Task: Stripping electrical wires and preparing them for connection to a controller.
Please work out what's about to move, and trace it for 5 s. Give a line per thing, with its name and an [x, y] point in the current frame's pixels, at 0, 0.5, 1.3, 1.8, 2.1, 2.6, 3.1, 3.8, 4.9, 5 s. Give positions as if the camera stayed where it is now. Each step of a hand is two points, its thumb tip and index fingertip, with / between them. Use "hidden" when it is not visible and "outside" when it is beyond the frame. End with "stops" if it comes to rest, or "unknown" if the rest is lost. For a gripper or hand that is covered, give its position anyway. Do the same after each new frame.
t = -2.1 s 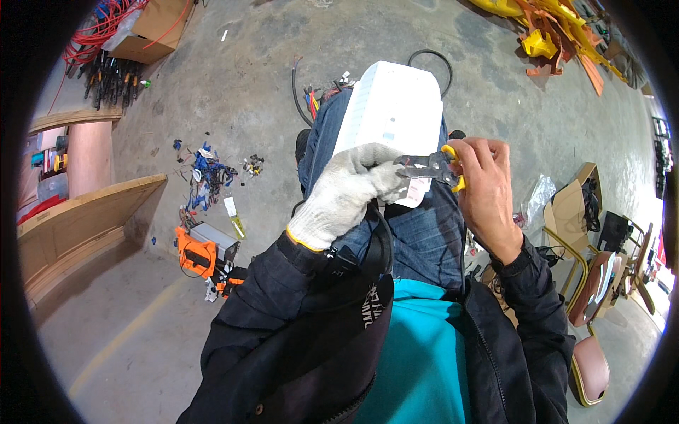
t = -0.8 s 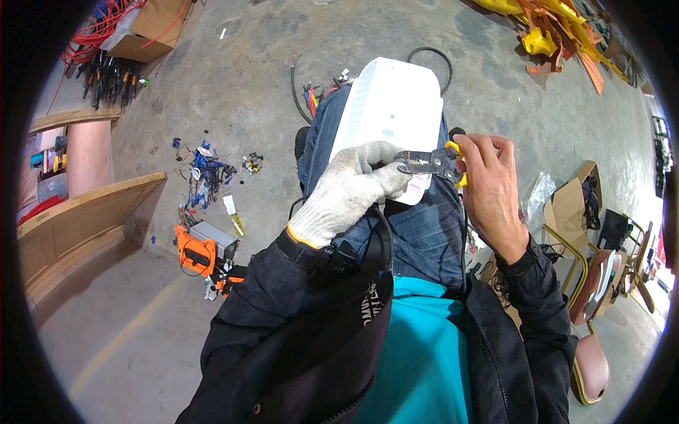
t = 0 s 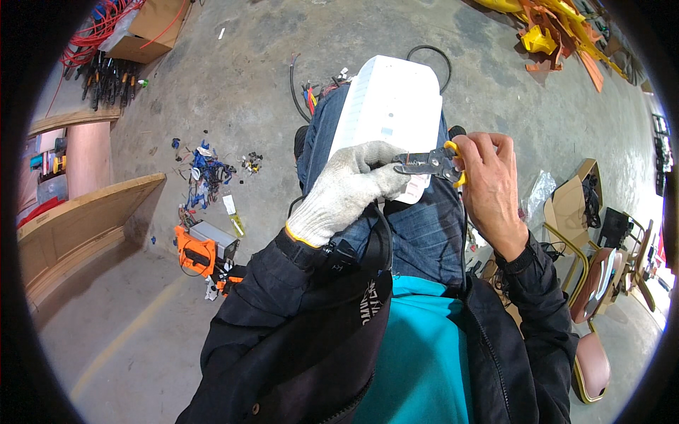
yellow-handled wire stripper: [441, 162] [442, 164] [442, 165] [441, 170] [439, 166] [516, 117] [497, 173] [498, 188] hidden hidden
white plastic housing with short wire lead: [389, 121] [389, 120] [389, 120] [390, 120] [388, 119] [383, 122] [398, 119] [413, 114] [404, 134] [390, 125]
left hand: [406, 174]/[413, 164] [408, 177]/[416, 165] [405, 176]/[415, 164] [409, 178]/[414, 165] [398, 170]/[406, 162] [400, 171]/[405, 165] [388, 160]/[389, 151] [389, 149]/[389, 128] [464, 189]/[486, 151] [454, 170]/[462, 127]
right hand: [458, 161]/[457, 142] [458, 162]/[459, 143] [462, 163]/[460, 147] [455, 168]/[462, 160] [452, 169]/[459, 160] [521, 124]/[515, 137] [490, 178]/[496, 188] [489, 184]/[491, 185] [447, 218]/[448, 189] [441, 205]/[441, 178]

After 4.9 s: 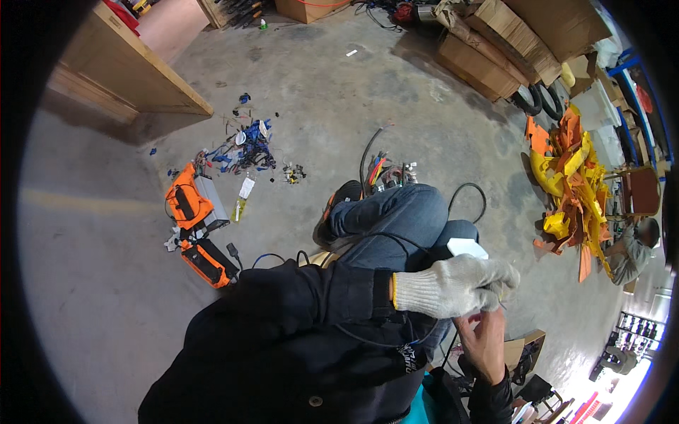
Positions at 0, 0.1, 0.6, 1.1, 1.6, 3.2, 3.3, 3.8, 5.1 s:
white plastic housing with short wire lead: [467, 252] [465, 243] [468, 275] [501, 295] [507, 300] [487, 308] [477, 304] [466, 291] [470, 281]
black cable with stripped wire ends: [477, 189] [477, 189] [477, 189] [477, 189] [432, 233] [360, 171] [387, 180] [385, 210] [376, 231]
left hand: [486, 302]/[508, 288] [491, 289]/[509, 270] [467, 266]/[479, 240] [415, 137]/[414, 130] [439, 205]/[440, 208] [485, 204]/[491, 204] [457, 234]/[465, 232] [440, 260]/[450, 249] [433, 258]/[443, 246]
right hand: [456, 316]/[465, 299] [458, 306]/[465, 289] [448, 277]/[447, 263] [511, 289]/[510, 283] [498, 308]/[503, 301] [472, 307]/[470, 306] [449, 301]/[450, 299] [424, 272]/[424, 276] [439, 274]/[438, 266]

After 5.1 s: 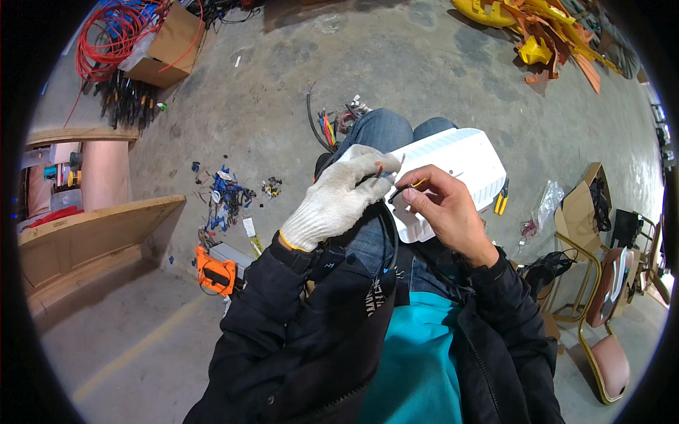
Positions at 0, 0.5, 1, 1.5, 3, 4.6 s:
black cable with stripped wire ends: [371, 178] [368, 172] [337, 166] [362, 165] [384, 187] [391, 176]
left hand: [387, 183]/[391, 163] [386, 177]/[390, 174] [332, 137]/[352, 165] [374, 166]/[382, 173] [404, 189]/[407, 178] [405, 187]/[410, 181]
right hand: [405, 194]/[401, 185] [398, 198]/[399, 188] [399, 196]/[398, 189] [402, 198]/[400, 188] [417, 199]/[425, 180] [424, 194]/[425, 190]

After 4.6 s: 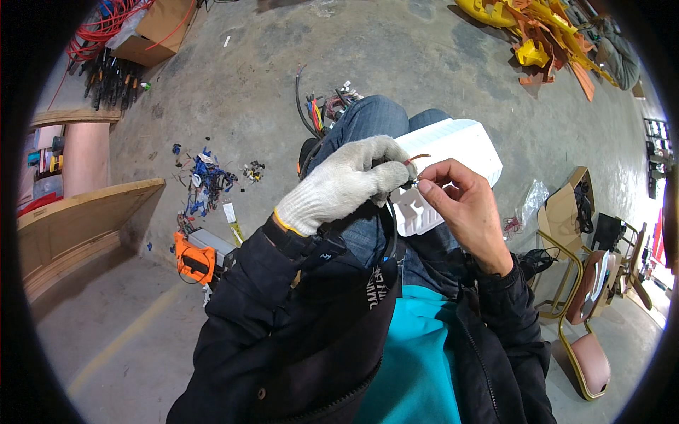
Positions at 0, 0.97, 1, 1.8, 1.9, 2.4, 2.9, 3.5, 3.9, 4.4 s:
black cable with stripped wire ends: [390, 165] [393, 170] [394, 171] [395, 165] [394, 166] [395, 169] [395, 172] [394, 179] [404, 183] [394, 174]
left hand: [404, 178]/[408, 172] [411, 184]/[413, 173] [411, 183]/[412, 172] [409, 172]/[408, 168] [409, 174]/[408, 170] [410, 179]/[408, 174] [410, 182]/[408, 175] [413, 188]/[412, 176] [419, 185]/[422, 169] [415, 184]/[412, 173]
right hand: [421, 186]/[421, 182] [426, 181]/[426, 171] [426, 181]/[427, 170] [423, 197]/[428, 186] [439, 188]/[446, 171] [431, 176]/[432, 165] [428, 180]/[434, 172] [433, 182]/[439, 177] [425, 175]/[432, 186] [433, 183]/[434, 164]

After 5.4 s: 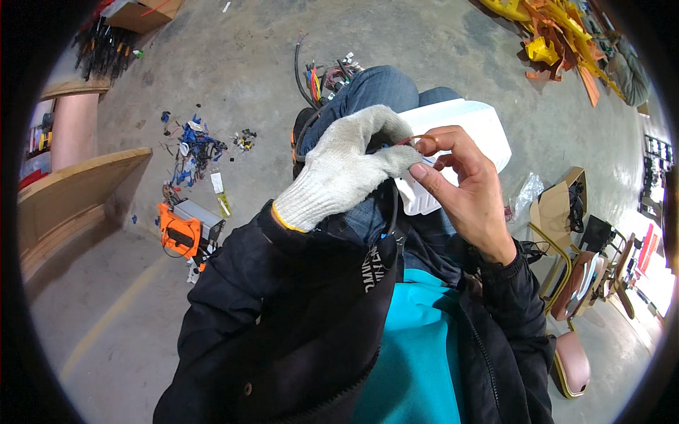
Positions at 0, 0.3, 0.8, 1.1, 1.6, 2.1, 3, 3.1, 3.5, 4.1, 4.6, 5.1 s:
black cable with stripped wire ends: [395, 143] [391, 143] [386, 144] [390, 146] [388, 144] [391, 141] [392, 127] stops
left hand: [406, 156]/[402, 143] [400, 157]/[402, 136] [385, 156]/[395, 140] [387, 158]/[395, 141] [394, 158]/[396, 145] [400, 150]/[399, 143] [412, 135]/[402, 140] [411, 135]/[402, 141] [412, 135]/[405, 144] [411, 132]/[407, 145] [407, 134]/[405, 143] [408, 127]/[404, 134]
right hand: [414, 167]/[421, 149] [416, 162]/[419, 152] [410, 159]/[414, 152] [409, 162]/[412, 149] [408, 163]/[412, 151] [415, 155]/[421, 143] [423, 127]/[420, 127] [423, 130]/[419, 131] [420, 128]/[419, 124] [423, 127]/[416, 125] [421, 130]/[419, 130] [416, 135]/[414, 127]

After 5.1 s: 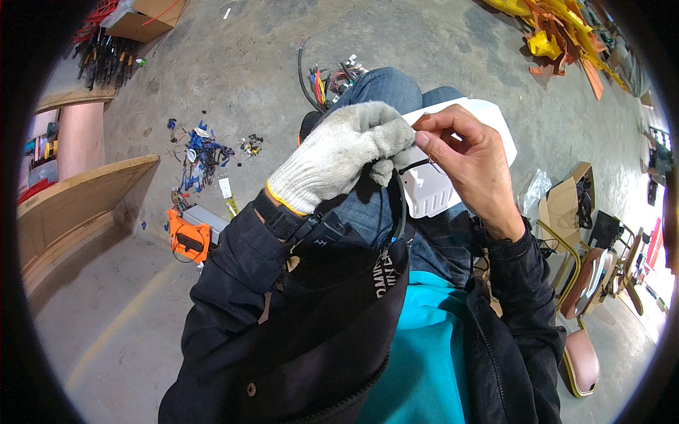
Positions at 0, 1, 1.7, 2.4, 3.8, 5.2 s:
black cable with stripped wire ends: [398, 130] [405, 142] [405, 135] [406, 142] [416, 138] [425, 157]
left hand: [410, 129]/[407, 137] [421, 152]/[426, 146] [421, 140]/[422, 142] [422, 152]/[423, 144] [429, 144]/[428, 135] [438, 175]/[443, 151]
right hand: [419, 137]/[417, 129] [416, 149]/[420, 159] [417, 148]/[413, 151] [432, 150]/[429, 156] [463, 145]/[451, 128] [453, 166]/[459, 163]

